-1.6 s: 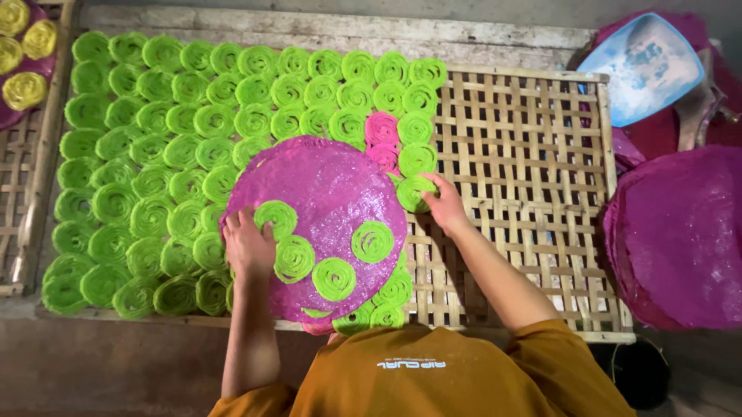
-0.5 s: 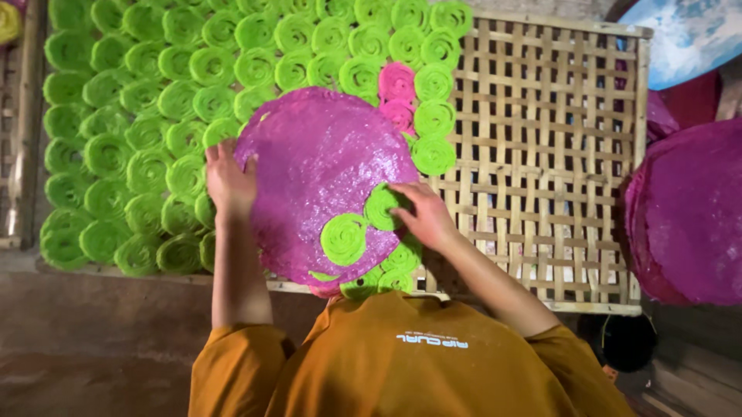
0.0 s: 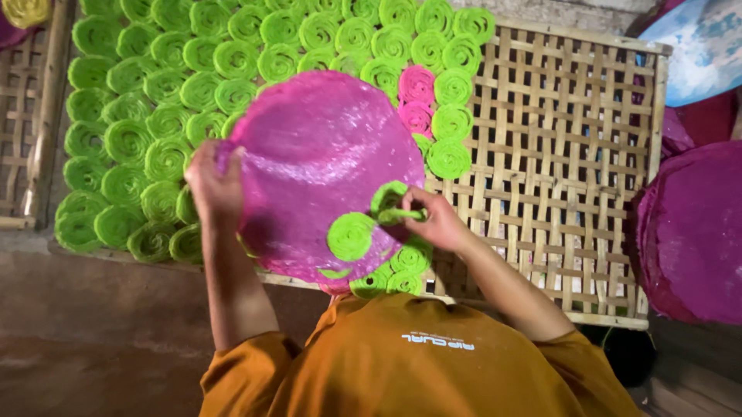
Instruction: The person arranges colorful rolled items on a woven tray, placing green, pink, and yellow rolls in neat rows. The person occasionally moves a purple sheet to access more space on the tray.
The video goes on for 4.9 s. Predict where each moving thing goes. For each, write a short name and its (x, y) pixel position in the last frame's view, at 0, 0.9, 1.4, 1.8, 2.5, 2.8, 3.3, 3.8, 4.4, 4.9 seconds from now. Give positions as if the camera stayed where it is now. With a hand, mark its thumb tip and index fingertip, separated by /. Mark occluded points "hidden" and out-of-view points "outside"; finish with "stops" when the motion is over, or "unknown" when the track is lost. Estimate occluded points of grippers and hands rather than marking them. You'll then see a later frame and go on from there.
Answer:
round purple sheet: (325, 176) (315, 188) stops
green spiral roll: (400, 214) (442, 193) (452, 205) stops
green spiral roll: (388, 199) (381, 200) (448, 218) (454, 226) (448, 255) (459, 253) stops
green spiral roll: (350, 236) (329, 230) (329, 230) (329, 230) (329, 230) (325, 231) (310, 206) (405, 234) (456, 259) (457, 267)
left hand: (239, 150)/(235, 146) (375, 202)/(369, 192) (447, 225)/(445, 209) (442, 223)/(439, 206) (311, 228)/(296, 219) (323, 228)/(309, 218) (292, 206)/(292, 200) (371, 225)/(381, 212) (437, 253)/(435, 239) (398, 287)/(395, 272)
right hand: (402, 219)/(406, 213) (443, 192)/(447, 178) (471, 206)/(459, 201) (460, 226)/(460, 209) (448, 245)/(453, 225) (445, 256)/(446, 240) (440, 253)/(437, 242) (422, 222)/(402, 213) (459, 256)/(464, 237) (425, 291)/(433, 279)

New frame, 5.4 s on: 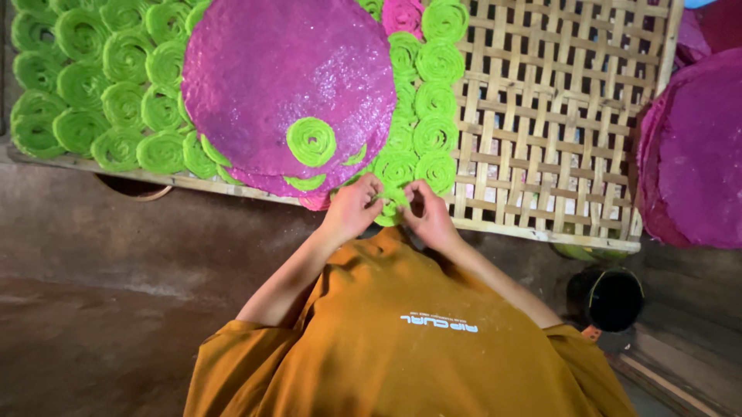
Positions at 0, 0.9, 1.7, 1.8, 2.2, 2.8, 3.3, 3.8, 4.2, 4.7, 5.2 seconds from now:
round purple sheet: (289, 79) (289, 79) (289, 79) (289, 79) (289, 79) (289, 79) (289, 79) (310, 81) (567, 60) (741, 178) (741, 178)
round purple sheet: hidden hidden hidden hidden hidden hidden hidden hidden (350, 80) (350, 80) (300, 111)
green spiral roll: (311, 141) (311, 141) (311, 141) (311, 141) (323, 140) (431, 205) (436, 213) stops
left hand: (383, 203)/(377, 191) (380, 200)/(379, 182) (386, 227)/(386, 213) (383, 220)/(381, 203) (320, 141)/(308, 129) (375, 159)/(366, 125) (350, 136)/(357, 131) (364, 128)/(358, 104) (399, 106)/(390, 77) (374, 83)/(359, 46) (372, 95)/(360, 81)
right hand: (398, 207)/(408, 194) (403, 203)/(405, 183) (402, 203)/(400, 193) (403, 199)/(403, 189) (425, 180)/(422, 170) (445, 203)/(440, 191) (424, 174)/(429, 156) (390, 82)/(406, 76) (676, 83)/(681, 80) outside (672, 109)/(686, 98)

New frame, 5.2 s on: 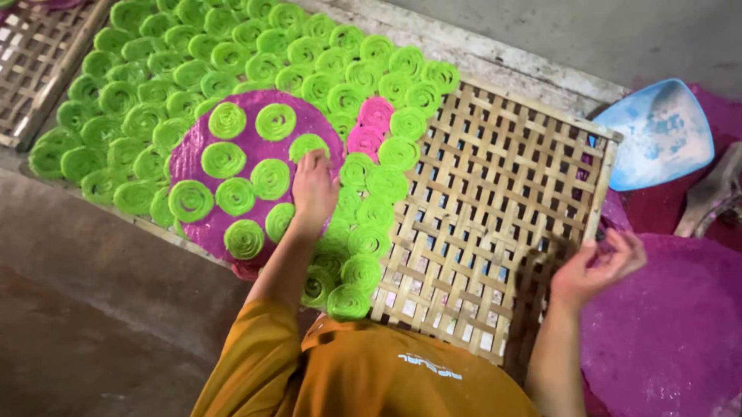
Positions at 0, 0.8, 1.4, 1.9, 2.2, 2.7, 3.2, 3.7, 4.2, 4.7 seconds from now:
round purple sheet: (255, 180) (413, 180) (419, 208) stops
light blue plastic basin: (652, 134) (652, 134) (686, 139) (733, 129) stops
green spiral roll: (227, 120) (422, 127) (434, 142) (424, 144) (457, 151) (479, 97) (472, 89) (484, 81) stops
green spiral roll: (223, 160) (396, 160) (411, 167) (411, 167) (411, 167) (411, 167) (412, 175) (447, 135) (500, 102) (509, 96)
green spiral roll: (275, 122) (456, 144) (467, 176) (467, 176) (467, 176) (467, 176) (467, 176) (467, 176) (467, 176) (468, 185)
green spiral roll: (235, 196) (386, 198) (395, 199) (404, 201) (404, 201) (404, 201) (404, 201) (404, 201) hidden hidden
green spiral roll: (308, 149) (446, 185) (473, 222) stops
green spiral roll: (190, 200) (342, 178) (347, 187) stops
left hand: (337, 179)/(328, 167) (446, 218)/(448, 213) (412, 214)/(415, 202) (414, 155)/(404, 138) (453, 166)/(446, 149) (391, 189)/(387, 170) (405, 182)/(400, 172) (443, 154)/(437, 139) (446, 179)/(449, 159) (461, 187)/(456, 173)
right hand: (591, 243)/(601, 235) (638, 193)/(664, 192) (724, 160)/(734, 156) (633, 162)/(656, 152) (458, 159)/(454, 155) (483, 101)/(485, 92) (474, 94)/(474, 84) (464, 127)/(455, 133) (501, 107)/(506, 98) (498, 137)/(500, 138)

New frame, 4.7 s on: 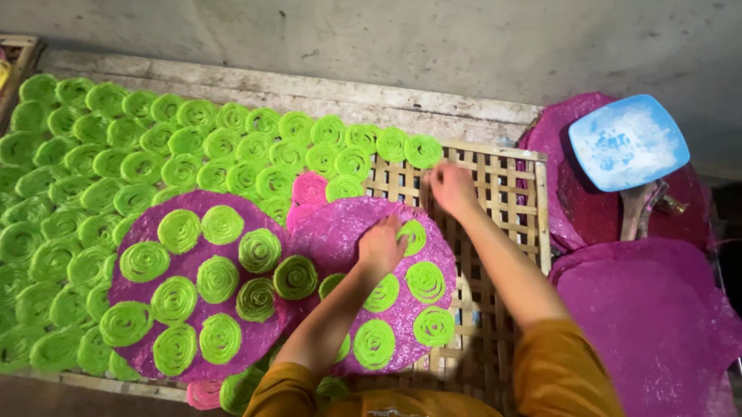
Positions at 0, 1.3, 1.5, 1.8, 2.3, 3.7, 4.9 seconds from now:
green spiral roll: (410, 237) (444, 144) stops
green spiral roll: (380, 291) (407, 266) (451, 205) (456, 195) (491, 160) (474, 143) (474, 143)
green spiral roll: hidden hidden (427, 218) (441, 197) (421, 227) (507, 155) (497, 148)
green spiral roll: (425, 283) (425, 283) (425, 283) (425, 283) (425, 283) (426, 273) (526, 151)
green spiral roll: (296, 278) (296, 278) (296, 278) (296, 278) (296, 278) (296, 278) (292, 260)
left hand: (406, 239)/(398, 225) (403, 271)/(399, 261) (395, 270)/(395, 254) (407, 247)/(405, 217) (410, 230)/(409, 210) (415, 274)/(412, 259) (287, 270)/(278, 260)
right hand: (429, 179)/(431, 179) (421, 249)/(410, 257) (460, 203)/(455, 198) (462, 189)/(452, 186) (497, 156)/(493, 150) (512, 159)/(524, 144) (532, 154)/(533, 147)

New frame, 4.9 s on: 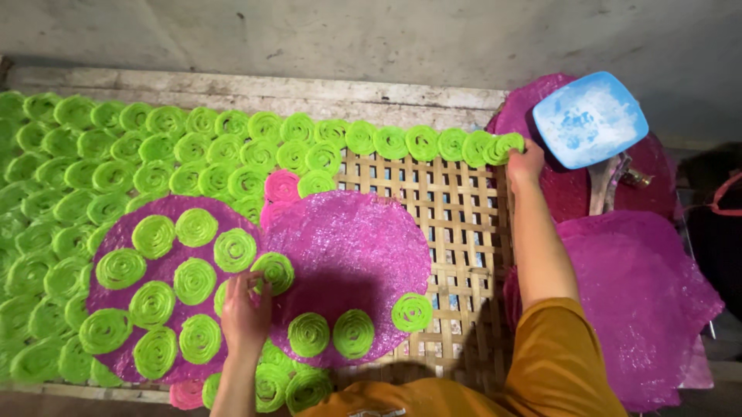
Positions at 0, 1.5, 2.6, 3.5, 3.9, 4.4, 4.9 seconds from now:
green spiral roll: (272, 273) (356, 206) (358, 165) stops
green spiral roll: (308, 335) (247, 376) (373, 233) (377, 172) (382, 169) (388, 165) (382, 170)
green spiral roll: (354, 334) (354, 334) (354, 334) (374, 283) (430, 194) (423, 193) (419, 180)
left hand: (267, 284)/(257, 274) (285, 343)/(277, 320) (353, 315)/(352, 297) (378, 295)/(376, 284) (374, 179)/(374, 167) (381, 160)/(375, 150) (383, 171)/(380, 146)
right hand: (511, 150)/(512, 143) (361, 201)/(356, 197) (387, 229)/(387, 226) (398, 275)/(391, 277) (436, 191)/(436, 182) (432, 192)/(432, 184) (431, 180)/(433, 172)

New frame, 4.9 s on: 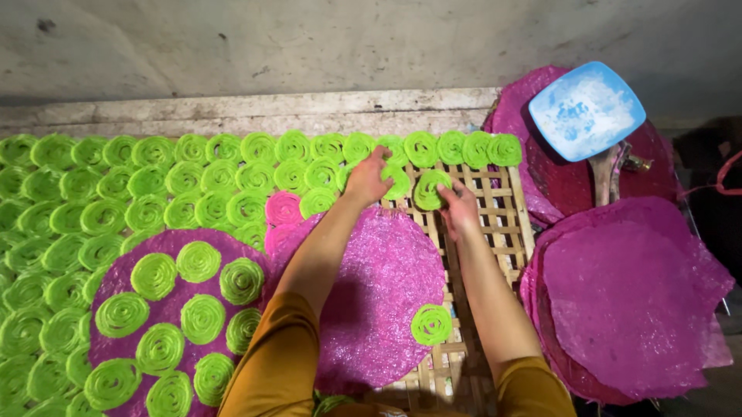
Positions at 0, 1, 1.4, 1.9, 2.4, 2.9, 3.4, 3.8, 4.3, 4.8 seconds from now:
round purple sheet: (357, 295) (357, 295) (357, 295) (357, 295) (357, 295) (357, 295) (487, 267) (632, 297) stops
round purple sheet with green rolls: (180, 324) (180, 324) (180, 324) (180, 324) (180, 324) (180, 324) (180, 324) (189, 327) (163, 340) (375, 338)
green spiral roll: (431, 324) (431, 324) (431, 324) (453, 296) (452, 172) stops
left hand: (392, 182)/(387, 157) (386, 182)/(390, 164) (410, 307)/(404, 292) (453, 338)/(451, 314) (409, 347)/(407, 330) (403, 354)/(403, 337) (370, 345)/(367, 326) (279, 316)/(260, 301) (218, 308)/(216, 293) (455, 383)/(448, 353)
right hand: (441, 187)/(441, 179) (424, 185)/(433, 164) (441, 274)/(438, 256) (470, 280)/(459, 275) (453, 170)/(461, 160) (436, 221)/(445, 208) (576, 266)/(582, 259) unknown

